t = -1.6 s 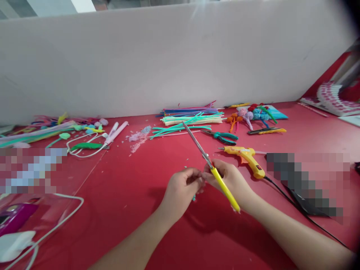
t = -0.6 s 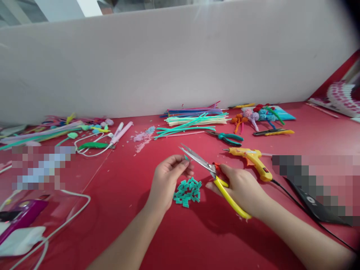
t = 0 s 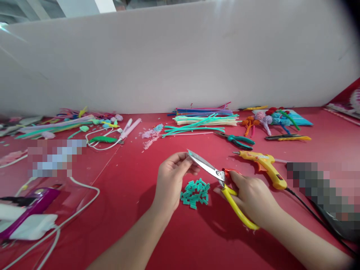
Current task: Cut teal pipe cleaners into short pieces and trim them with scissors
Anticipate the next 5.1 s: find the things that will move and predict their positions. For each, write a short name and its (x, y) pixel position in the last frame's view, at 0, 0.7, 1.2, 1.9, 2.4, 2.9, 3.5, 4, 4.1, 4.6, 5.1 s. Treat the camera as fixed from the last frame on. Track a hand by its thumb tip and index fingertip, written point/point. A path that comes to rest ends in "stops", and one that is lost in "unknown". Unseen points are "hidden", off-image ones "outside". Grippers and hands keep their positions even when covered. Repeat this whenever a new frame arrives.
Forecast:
yellow-handled scissors: (222, 178) (221, 178) (236, 161) (233, 160) (233, 158) (226, 172) (226, 172) (221, 178) stops
short teal pipe cleaner piece: (189, 154) (188, 154) (219, 177) hidden hidden hidden hidden (243, 173) stops
short teal pipe cleaner piece: hidden hidden hidden hidden hidden (217, 184) (196, 157) (190, 154) stops
left hand: (192, 159)/(194, 159) (191, 160)/(194, 158) (217, 180)/(218, 185) (205, 174)/(205, 179) (204, 183)/(208, 186) (219, 187)/(218, 187) (198, 162)/(198, 162) (193, 160)/(195, 161) stops
right hand: (221, 190)/(234, 189) (223, 188)/(234, 189) (227, 176)/(227, 180) (241, 169)/(244, 173) (239, 167)/(244, 171) (225, 184)/(225, 187) (225, 184)/(236, 185) (222, 189)/(233, 190) stops

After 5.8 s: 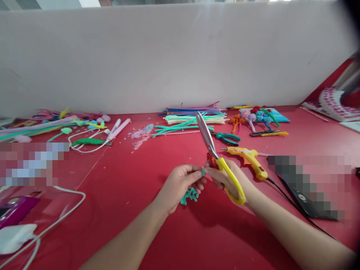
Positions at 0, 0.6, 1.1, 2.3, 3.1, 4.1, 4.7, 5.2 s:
yellow-handled scissors: (217, 158) (212, 164) (209, 173) (209, 172) (219, 165) (209, 174) stops
short teal pipe cleaner piece: (203, 172) (192, 162) (178, 153) (178, 153) (208, 179) (178, 154) stops
left hand: (202, 172)/(205, 177) (194, 167)/(195, 168) (181, 159)/(183, 159) (182, 158)/(183, 158) (208, 180)/(210, 185) (182, 159)/(184, 159) stops
right hand: (207, 170)/(208, 175) (210, 176)/(218, 175) (211, 183)/(221, 182) (212, 181)/(224, 183) (213, 178)/(216, 180) (210, 183)/(222, 184) (212, 182)/(224, 184) (213, 181)/(225, 183)

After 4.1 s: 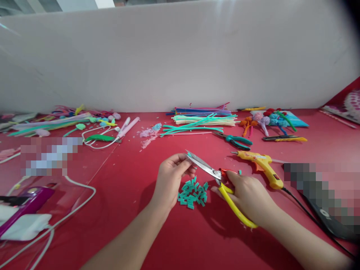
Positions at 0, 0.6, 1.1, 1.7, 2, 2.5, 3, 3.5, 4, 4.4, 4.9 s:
yellow-handled scissors: (218, 178) (219, 177) (221, 177) (232, 167) (228, 170) (221, 173) (217, 177) (217, 178) (218, 177) (226, 167) (232, 160)
short teal pipe cleaner piece: (188, 155) (188, 154) (188, 154) (219, 182) (218, 181) (193, 157) (187, 153) (186, 153) (187, 152) (201, 163) (212, 174)
left hand: (192, 161)/(194, 162) (192, 160)/(194, 162) (192, 160)/(194, 161) (219, 183)/(221, 190) (221, 186)/(220, 189) (196, 162)/(197, 163) (190, 160)/(193, 160) (189, 160)/(192, 161) (189, 160)/(192, 161) (203, 168)/(202, 170) (213, 176)/(213, 183)
right hand: (220, 188)/(232, 189) (222, 187)/(234, 190) (223, 186)/(235, 189) (222, 180)/(223, 183) (221, 184)/(224, 185) (222, 186)/(232, 185) (219, 188)/(230, 188) (218, 188)/(228, 188) (219, 186)/(231, 188) (220, 176)/(224, 178) (224, 173)/(224, 176)

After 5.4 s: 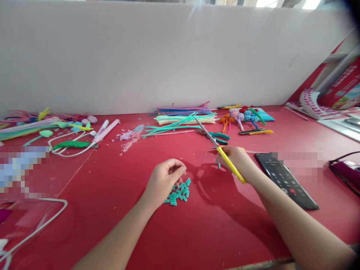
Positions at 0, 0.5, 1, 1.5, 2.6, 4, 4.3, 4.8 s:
yellow-handled scissors: (218, 148) (211, 155) (205, 162) (201, 170) (198, 172) (198, 173) (201, 165) (210, 164)
short teal pipe cleaner piece: hidden hidden hidden (195, 180) (168, 153) (165, 153) (171, 155) (196, 179)
left hand: (185, 169)/(186, 174) (186, 176)/(188, 176) (187, 178)/(188, 182) (194, 182)/(195, 187) (170, 160)/(171, 157) (167, 159)/(169, 157) (172, 161)/(175, 160) (196, 178)/(197, 183)
right hand: (217, 158)/(219, 162) (214, 162)/(219, 165) (207, 172)/(212, 175) (201, 181)/(203, 184) (199, 182)/(210, 181) (199, 182)/(210, 182) (202, 175)/(211, 176) (202, 176)/(204, 181)

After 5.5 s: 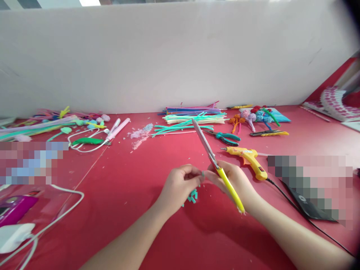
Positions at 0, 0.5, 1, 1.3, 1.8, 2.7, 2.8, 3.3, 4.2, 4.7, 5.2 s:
yellow-handled scissors: (218, 168) (208, 173) (208, 174) (207, 174) (210, 170) (217, 169) (216, 169) (207, 172) (206, 174) (210, 166) (218, 163)
short teal pipe cleaner piece: (201, 174) (177, 152) (176, 152) (176, 151) (178, 153) (205, 179) (205, 179) (179, 154) (175, 151) (184, 156) (205, 177)
left hand: (202, 176)/(203, 178) (179, 159)/(180, 156) (179, 159)/(180, 155) (179, 159)/(180, 156) (180, 158)/(181, 157) (206, 181)/(206, 185) (206, 182)/(205, 186) (180, 160)/(181, 158) (177, 158)/(178, 156) (186, 163)/(187, 162) (204, 178)/(206, 182)
right hand: (210, 176)/(215, 180) (208, 182)/(219, 182) (207, 181)/(220, 183) (207, 182)/(220, 183) (211, 178)/(223, 181) (210, 178)/(211, 181) (210, 178)/(211, 181) (208, 183)/(219, 183) (206, 183)/(218, 184) (209, 176)/(219, 180) (211, 176)/(214, 180)

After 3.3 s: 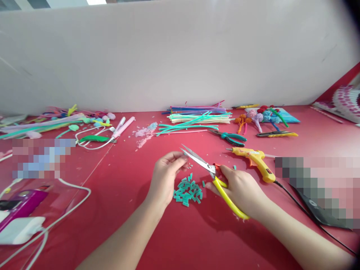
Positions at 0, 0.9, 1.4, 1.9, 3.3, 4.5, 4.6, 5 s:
yellow-handled scissors: (213, 173) (211, 175) (216, 167) (225, 164) (212, 174) (214, 170) (216, 164) (218, 163)
short teal pipe cleaner piece: (184, 153) (181, 150) (190, 156) (211, 177) (182, 151) (183, 152) (186, 152) (207, 171)
left hand: (186, 159)/(187, 158) (183, 158)/(184, 156) (192, 162)/(193, 162) (211, 178)/(212, 182) (184, 157)/(185, 154) (184, 157)/(186, 155) (186, 157)/(188, 156) (209, 175)/(210, 180)
right hand: (213, 184)/(225, 184) (212, 183)/(224, 185) (214, 177)/(224, 180) (217, 176)/(220, 181) (212, 183)/(225, 185) (214, 178)/(226, 182) (216, 174)/(227, 177) (214, 168)/(217, 171)

